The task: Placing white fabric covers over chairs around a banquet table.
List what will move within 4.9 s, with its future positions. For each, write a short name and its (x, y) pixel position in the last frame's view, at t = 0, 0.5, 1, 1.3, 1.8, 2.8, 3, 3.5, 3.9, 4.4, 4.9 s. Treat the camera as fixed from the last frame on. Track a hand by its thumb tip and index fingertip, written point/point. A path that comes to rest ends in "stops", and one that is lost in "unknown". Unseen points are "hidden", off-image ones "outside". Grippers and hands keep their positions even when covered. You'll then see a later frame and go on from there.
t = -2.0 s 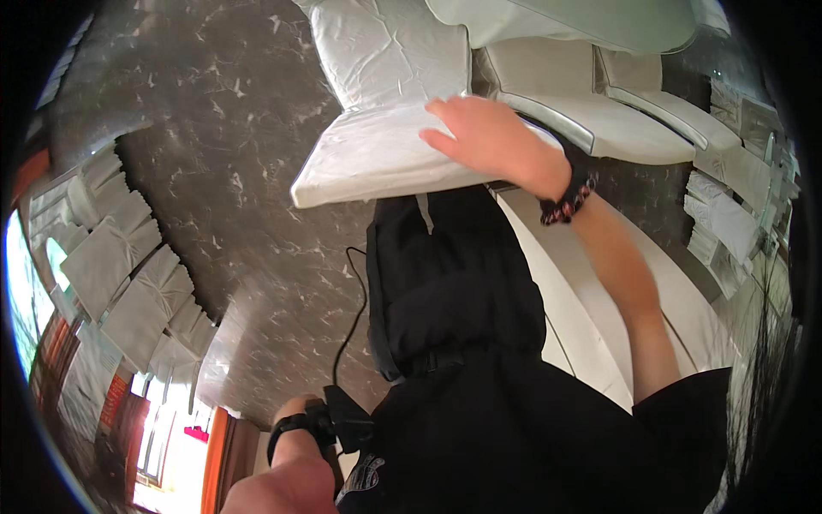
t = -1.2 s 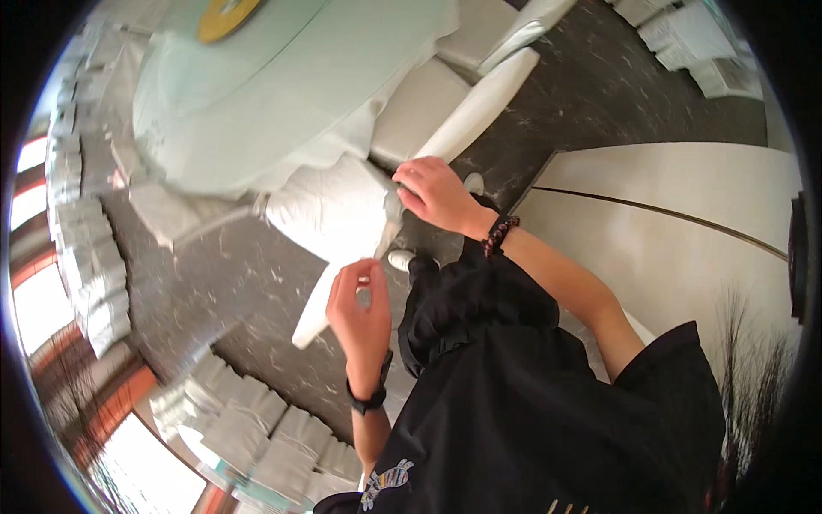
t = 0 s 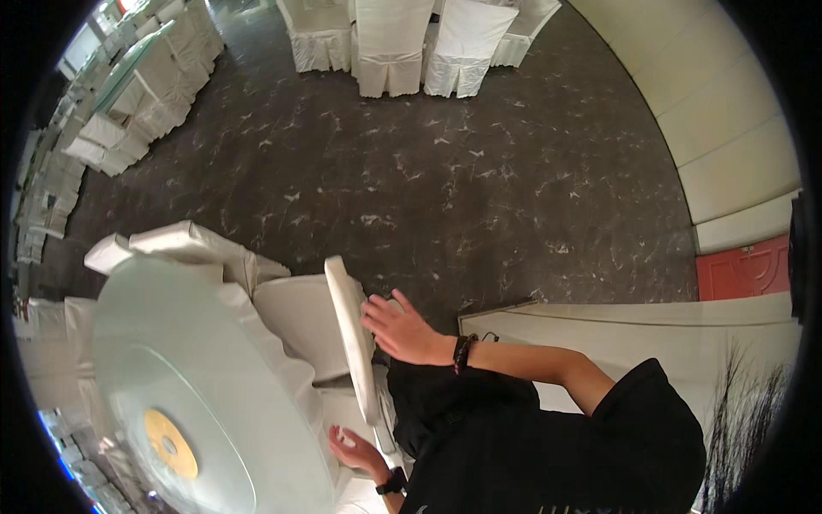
chair with white fabric cover: (462, 49) (462, 49) (462, 49) (462, 49) (462, 49) (453, 52) (452, 53) (456, 62) (450, 70) (459, 87) (464, 113)
left hand: (347, 428)/(336, 424) (340, 308)/(317, 308) (416, 191)/(409, 192) (397, 158)/(391, 166) (421, 24)/(415, 24) (428, 10)/(423, 13) (429, 8)/(423, 11) (426, 18)/(425, 25) (426, 31)/(418, 31) (432, 39)/(429, 39) (427, 64)/(420, 73)
right hand: (379, 337)/(366, 320) (505, 276)/(507, 279) (520, 201)/(520, 211) (503, 154)/(503, 163) (515, 91)/(515, 99) (509, 22)/(514, 25) (510, 25)/(511, 30) (504, 24)/(503, 32) (493, 34)/(494, 45) (490, 52)/(494, 62) (484, 66)/(489, 75)

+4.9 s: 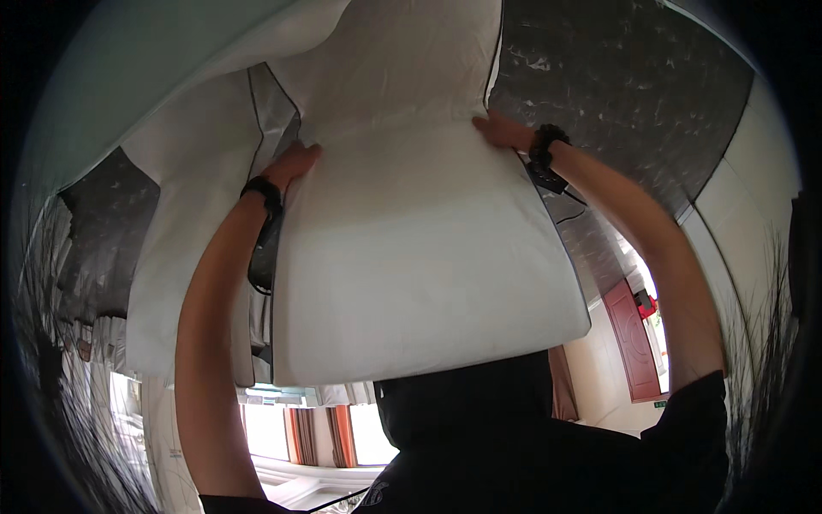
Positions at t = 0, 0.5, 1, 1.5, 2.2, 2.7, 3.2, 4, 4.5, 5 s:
chair with white fabric cover: (401, 173) (406, 192) (402, 201) (408, 206) (403, 202) (406, 198) (411, 196) (393, 194) (398, 205) (402, 210)
left hand: (313, 145)/(305, 155) (320, 131)/(318, 131) (308, 142)/(308, 142) (314, 135)/(314, 136) (307, 133)/(297, 136) (307, 133)/(301, 140) (312, 130)/(310, 137) (301, 134)/(295, 158) (303, 122)/(291, 128) (278, 51)/(266, 36)
right hand: (463, 119)/(474, 118) (459, 110)/(468, 99) (452, 109)/(461, 119) (457, 108)/(473, 115) (450, 102)/(464, 110) (460, 103)/(470, 110) (469, 102)/(476, 109) (450, 111)/(463, 119) (445, 107)/(455, 104) (438, 15)/outside

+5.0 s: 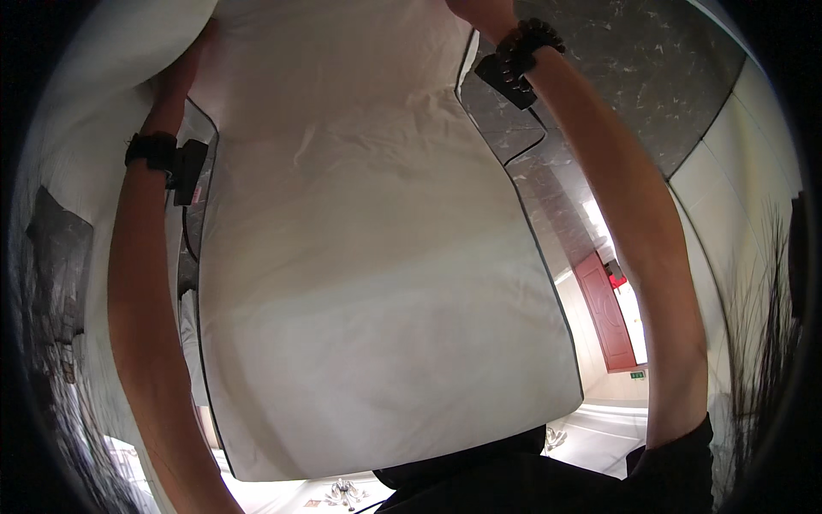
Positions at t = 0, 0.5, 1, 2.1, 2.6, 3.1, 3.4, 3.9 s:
chair with white fabric cover: (366, 206) (357, 227) (355, 217) (369, 217) (362, 235) (347, 344) (318, 363) (295, 330)
chair with white fabric cover: (96, 212) (96, 212) (96, 212) (96, 212) (96, 212) (96, 212) (134, 317) (121, 286)
left hand: (202, 32)/(192, 16) (255, 17)/outside (176, 74)/(169, 48) (246, 149)/(232, 159) (400, 207)/(366, 209) (277, 496)/(253, 487) (149, 417)/(136, 404) (138, 400)/(139, 388)
right hand: outside outside (399, 48)/(368, 16) (433, 109)/(432, 132) (457, 176)/(458, 144) (453, 397)/(471, 361) (380, 386)/(366, 384) (354, 354)/(352, 354)

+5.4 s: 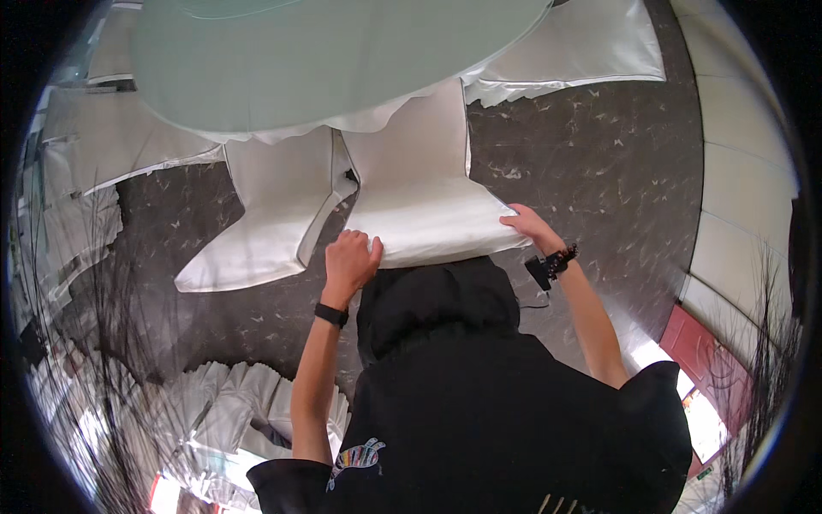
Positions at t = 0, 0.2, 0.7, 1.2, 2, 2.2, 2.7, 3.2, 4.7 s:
chair with white fabric cover: (421, 199) (420, 191) (416, 173) (418, 147) (425, 123) (432, 133) (383, 115) stops
chair with white fabric cover: (267, 225) (267, 225) (267, 225) (267, 225) (267, 225) (267, 225) (274, 220) (288, 218) (286, 218)
left hand: (378, 235)/(365, 243) (378, 225)/(365, 235) (366, 191)/(355, 208) (348, 138)/(340, 156) (339, 107)/(336, 109) (335, 106)/(324, 99) (225, 244)/(216, 242) (213, 252)/(206, 248) (197, 261)/(203, 253)
right hand: (499, 214)/(499, 207) (502, 204)/(500, 198) (498, 179)/(501, 175) (492, 134)/(492, 138) (493, 82)/(496, 94) (492, 84)/(495, 94) (371, 105)/(370, 98) (326, 222)/(340, 217) (338, 236)/(345, 232)

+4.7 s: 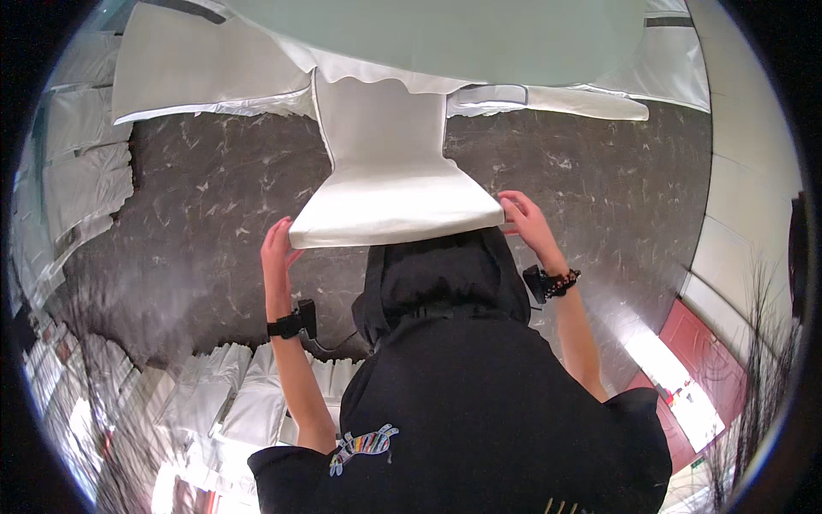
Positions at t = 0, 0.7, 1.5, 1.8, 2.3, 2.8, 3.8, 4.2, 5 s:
chair with white fabric cover: (392, 180) (393, 197) (410, 239) (408, 254) (422, 253) (410, 253) (409, 241) (391, 222) (418, 214)
left hand: (290, 222)/(293, 214) (322, 216)/(314, 206) (347, 187)/(342, 181) (330, 189)/(339, 188) (338, 187)/(350, 181) (332, 185)/(338, 177) (349, 197)/(350, 178) (353, 229)/(372, 201) (350, 101)/(348, 91)
right hand: (502, 200)/(498, 196) (459, 192)/(466, 192) (451, 175)/(457, 177) (442, 176)/(441, 177) (445, 167)/(448, 174) (453, 171)/(445, 163) (454, 181)/(445, 166) (444, 206)/(417, 195) (434, 76)/(432, 63)

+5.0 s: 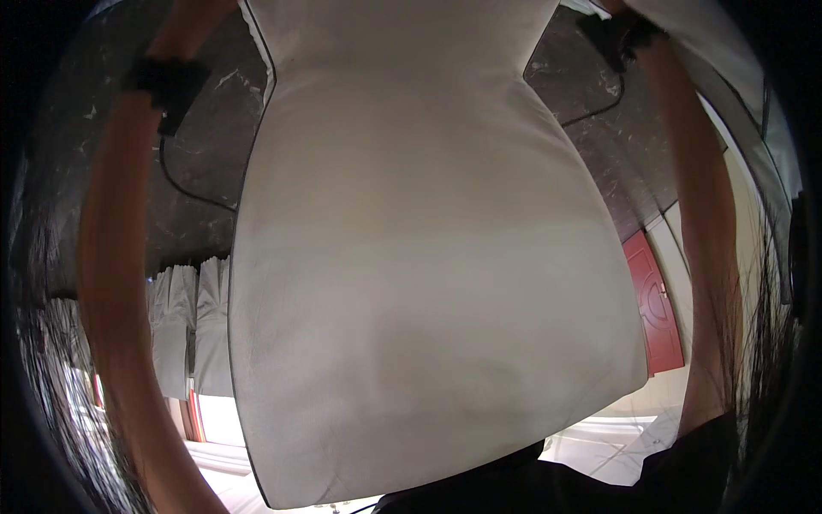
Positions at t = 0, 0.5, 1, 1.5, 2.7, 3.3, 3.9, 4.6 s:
chair with white fabric cover: (417, 193) (405, 192) (388, 209) (418, 198) (406, 213) (429, 165) (448, 213) (477, 192)
left hand: outside (254, 16)/outside (273, 118)/(283, 94) (236, 109)/(252, 95) (261, 101)/(287, 99) (204, 110)/(221, 89) (362, 378)/(336, 371) (353, 368)/(324, 361)
right hand: outside outside (495, 85)/(483, 84) (529, 92)/(511, 79) (525, 115)/(509, 94) (570, 173)/(549, 149) (582, 326)/(583, 325) (614, 304)/(606, 308)

